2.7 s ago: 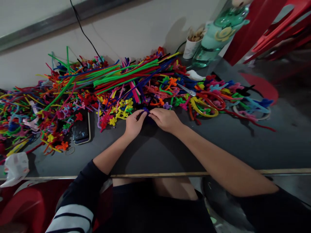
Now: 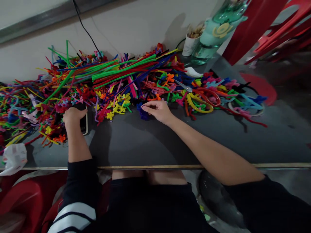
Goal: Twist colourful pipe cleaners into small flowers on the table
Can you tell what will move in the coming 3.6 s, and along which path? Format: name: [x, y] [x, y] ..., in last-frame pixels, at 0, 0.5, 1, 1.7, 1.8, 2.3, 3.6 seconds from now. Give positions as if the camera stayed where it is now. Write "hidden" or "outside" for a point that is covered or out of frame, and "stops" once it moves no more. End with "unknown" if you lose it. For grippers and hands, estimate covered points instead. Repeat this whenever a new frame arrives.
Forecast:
black smartphone: hidden [84, 107] [96, 107] stops

